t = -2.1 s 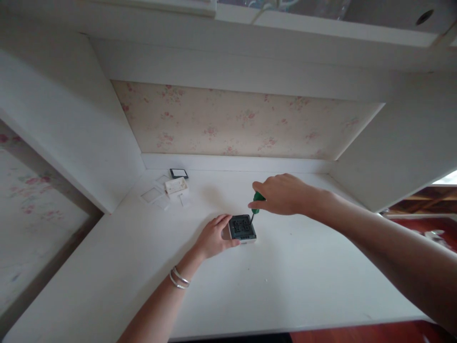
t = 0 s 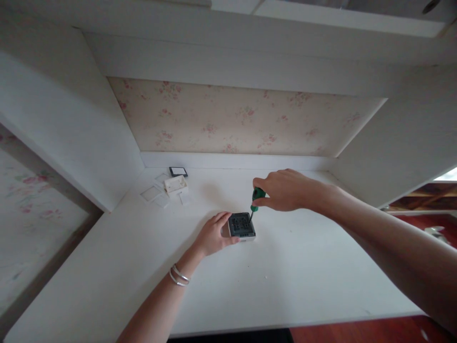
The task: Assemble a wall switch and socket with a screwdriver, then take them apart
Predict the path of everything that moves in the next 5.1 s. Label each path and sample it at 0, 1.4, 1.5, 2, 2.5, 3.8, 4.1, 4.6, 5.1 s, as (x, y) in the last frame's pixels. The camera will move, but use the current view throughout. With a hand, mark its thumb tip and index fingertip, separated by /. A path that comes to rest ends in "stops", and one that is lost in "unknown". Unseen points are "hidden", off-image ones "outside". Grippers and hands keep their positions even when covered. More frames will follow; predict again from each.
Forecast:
green-handled screwdriver: (256, 204) (270, 189) (270, 206) (220, 255) (202, 252) (204, 255) stops
white switch box with black mechanism: (241, 227) (238, 219) stops
white switch rocker: (185, 198) (185, 198) (185, 198) (185, 198) hidden (221, 211) (230, 212) (232, 215) (233, 215)
left hand: (238, 240)/(233, 213) (234, 228)/(228, 209) (231, 224)/(228, 209) (179, 214)/(180, 212) (186, 208)/(188, 201) (224, 217)/(221, 200) (232, 220)/(229, 203) (235, 225)/(233, 205) (236, 225)/(234, 209)
right hand: (256, 202)/(260, 190) (282, 191)/(280, 183) (282, 213)/(280, 203) (227, 273)/(222, 263) (206, 277)/(199, 277) (248, 225)/(246, 215) (248, 231)/(241, 222) (250, 229)/(243, 223) (249, 231)/(244, 225)

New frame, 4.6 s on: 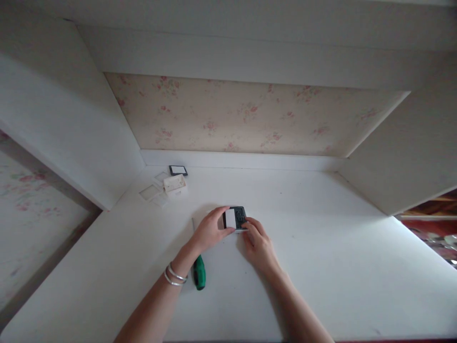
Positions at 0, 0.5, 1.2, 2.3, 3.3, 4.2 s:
right hand: (249, 234)/(241, 227) (248, 236)/(242, 230) (244, 236)/(241, 231) (236, 240)/(231, 224) (241, 239)/(231, 223) (242, 239)/(231, 223)

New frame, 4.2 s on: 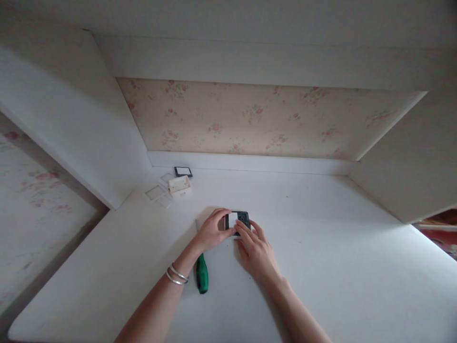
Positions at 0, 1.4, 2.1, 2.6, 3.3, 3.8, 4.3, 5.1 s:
white switch rocker: (182, 202) hidden (174, 210) (191, 214) (240, 230) (245, 220) stops
left hand: (234, 229)/(233, 213) (169, 212)/(172, 202) (176, 215)/(172, 206) (191, 212)/(191, 204) (239, 225)/(237, 221) (233, 229)/(230, 212) stops
right hand: (246, 242)/(235, 226) (254, 234)/(251, 227) (254, 234)/(250, 230) (254, 233)/(250, 231) (245, 234)/(245, 229) (249, 216)/(248, 214) stops

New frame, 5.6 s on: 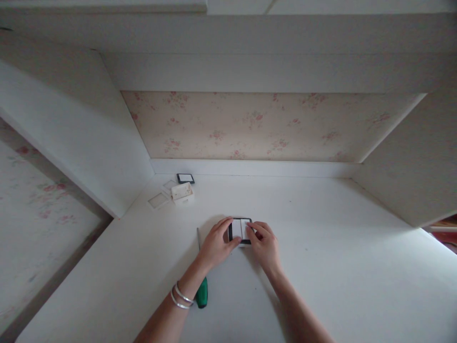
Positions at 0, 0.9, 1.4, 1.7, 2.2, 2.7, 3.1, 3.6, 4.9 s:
left hand: (239, 238)/(235, 219) (238, 235)/(235, 218) (238, 235)/(235, 218) (239, 236)/(235, 219) (238, 236)/(235, 219) (238, 236)/(236, 218) (239, 236)/(236, 221) (235, 234)/(235, 218) (211, 218)/(214, 214)

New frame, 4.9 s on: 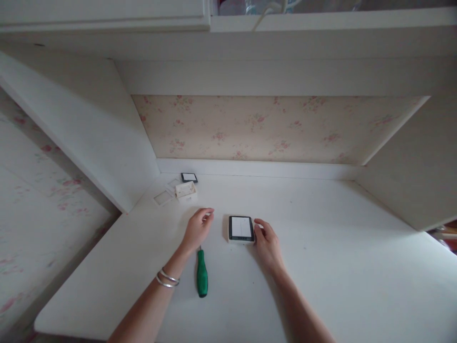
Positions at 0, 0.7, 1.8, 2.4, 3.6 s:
white square cover frame: (164, 197) (164, 197) (162, 203) (216, 214) (241, 227)
left hand: (212, 214)/(215, 211) (190, 227)/(192, 227) (162, 210)/(160, 209) (213, 228)/(213, 228) (237, 243)/(233, 215)

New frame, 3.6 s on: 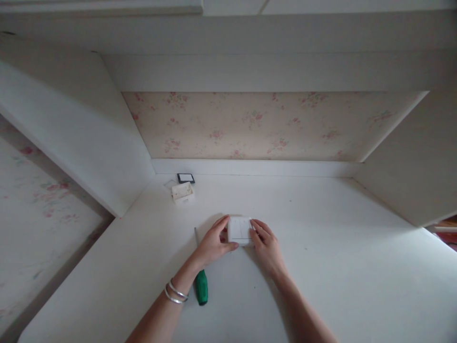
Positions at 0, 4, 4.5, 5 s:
left hand: (237, 247)/(231, 217) (235, 249)/(230, 219) (234, 250)/(229, 219) (219, 243)/(224, 220)

